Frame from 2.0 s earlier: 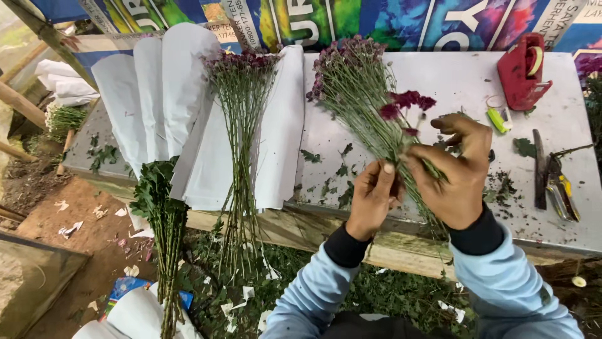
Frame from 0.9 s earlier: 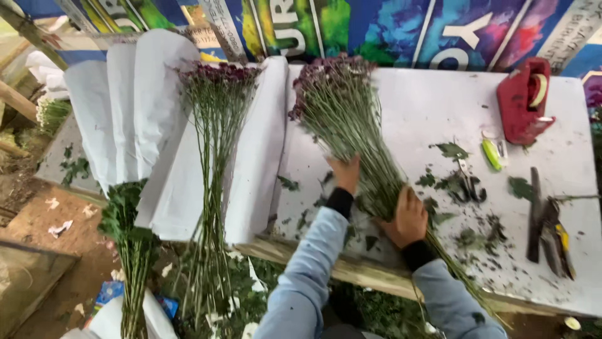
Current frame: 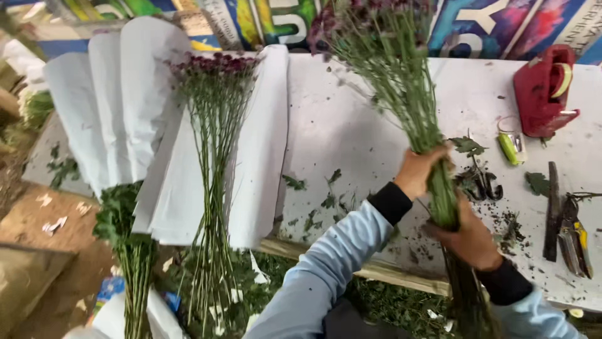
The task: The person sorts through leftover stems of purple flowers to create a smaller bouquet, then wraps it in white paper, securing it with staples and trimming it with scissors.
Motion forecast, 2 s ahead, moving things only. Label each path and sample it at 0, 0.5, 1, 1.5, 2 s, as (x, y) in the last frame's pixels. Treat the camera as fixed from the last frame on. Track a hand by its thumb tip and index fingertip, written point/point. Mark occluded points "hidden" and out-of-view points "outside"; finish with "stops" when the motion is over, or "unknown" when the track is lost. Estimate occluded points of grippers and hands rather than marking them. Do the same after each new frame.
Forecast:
large bunch of purple flowers: (423, 137) (498, 131) (423, 83) stops
small bouquet of purple flowers: (213, 169) (213, 169) (222, 154) (115, 142) (180, 185)
white wrapping paper sheet: (256, 151) (256, 151) (266, 145) (307, 96) (366, 134)
left hand: (449, 149)/(452, 147) (281, 176)/(266, 152) (236, 169)/(213, 160) (132, 136)/(130, 132) (182, 166)/(176, 146)
right hand: (423, 234)/(451, 189) (505, 193)/(521, 179) (270, 118)/(291, 113) (340, 73)/(368, 61) (376, 186)/(372, 182)

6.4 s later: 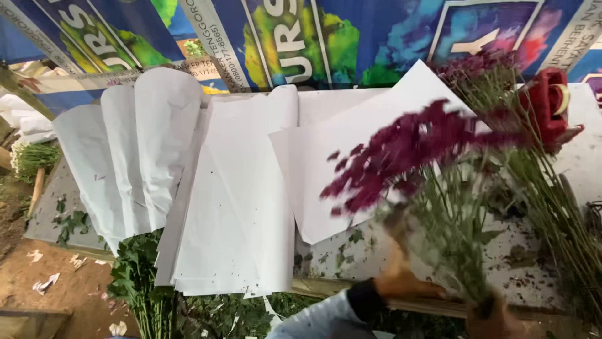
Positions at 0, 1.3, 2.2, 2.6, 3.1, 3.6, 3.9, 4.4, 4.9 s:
small bouquet of purple flowers: (456, 240) (430, 181) (390, 213) (402, 233) (381, 222) (380, 217) (403, 245) (413, 205) (416, 216)
white wrapping paper sheet: (362, 146) (363, 160) (384, 156) (399, 157) (383, 160) (382, 161) (378, 167) (353, 190) (353, 190)
left hand: (435, 278)/(400, 236) (315, 178)/(281, 167) (344, 238)/(338, 234) (383, 195)/(382, 187) (367, 204)/(367, 193) (351, 161)/(344, 152) (373, 213)/(369, 198) (416, 213)/(394, 205) (416, 215)/(380, 208)
right hand: (465, 301)/(480, 284) (441, 231)/(452, 231) (426, 255)/(435, 246) (420, 259)/(431, 245) (358, 219)/(368, 187) (375, 239)/(383, 190) (411, 271)/(421, 249) (415, 229)/(429, 216) (538, 156)/(543, 150)

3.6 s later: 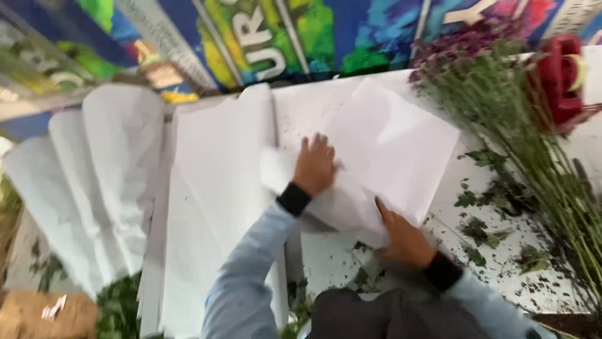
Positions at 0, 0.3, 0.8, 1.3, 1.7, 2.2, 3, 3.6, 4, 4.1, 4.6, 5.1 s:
small bouquet of purple flowers: (376, 231) (404, 256) (411, 213) (416, 227) (404, 218) (410, 221) (410, 221) (410, 221) (410, 221) (410, 221) (410, 221) (422, 227)
white wrapping paper sheet: (372, 165) (368, 175) (343, 204) stops
long sprig of purple flowers: hidden hidden hidden (555, 130) (588, 92) (595, 90) (459, 208) (445, 210) (428, 204) (427, 208) (429, 186) (451, 207)
left hand: (337, 170)/(328, 160) (367, 230)/(362, 213) (415, 228)/(390, 218) (415, 228)/(375, 219) (411, 217)/(382, 215) (436, 220)/(386, 201) (442, 201)/(460, 197) (418, 208)/(453, 205) (404, 200)/(431, 183) (401, 204)/(416, 179) (366, 234)/(353, 209) (338, 277)/(336, 286)
right hand: (373, 255)/(376, 199) (416, 278)/(424, 252) (416, 237)/(430, 220) (548, 142)/(554, 133) outside (588, 133)/(585, 128) (483, 215)/(486, 211) (470, 217)/(476, 197) (446, 244)/(459, 198) (454, 252)/(457, 212) (454, 214)/(446, 184) (408, 241)/(437, 201)

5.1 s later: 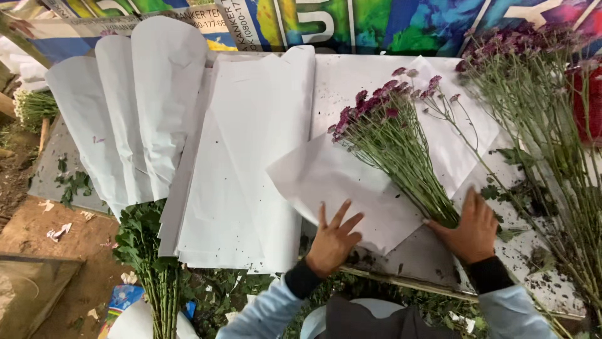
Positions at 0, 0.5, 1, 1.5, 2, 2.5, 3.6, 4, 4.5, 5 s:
small bouquet of purple flowers: (444, 212) (423, 221) (410, 233) (401, 228) (415, 226) (408, 213) (436, 224) (425, 227) (445, 222) (451, 216)
white wrapping paper sheet: (381, 169) (411, 162) (405, 155) (402, 158) (398, 153) (401, 152) (383, 150) (364, 158) (394, 156) (399, 161)
long sprig of purple flowers: (489, 169) (489, 169) (489, 169) (489, 169) (575, 114) hidden hidden hidden hidden hidden
left hand: (358, 235)/(354, 242) (397, 207)/(398, 212) (391, 190)/(384, 191) (378, 188)/(381, 187) (377, 191)/(392, 179) (386, 139)/(370, 122) (445, 162)/(442, 163) (409, 199)/(411, 175) (435, 174)/(425, 177) (422, 133)/(421, 139)
right hand: (428, 221)/(465, 190) (429, 248)/(440, 225) (409, 268)/(427, 228) (389, 217)/(388, 191) (559, 145)/(585, 118) (409, 224)/(416, 194) (448, 252)/(455, 228) (438, 260)/(446, 234) (454, 258)/(456, 232) (466, 251)/(465, 233)

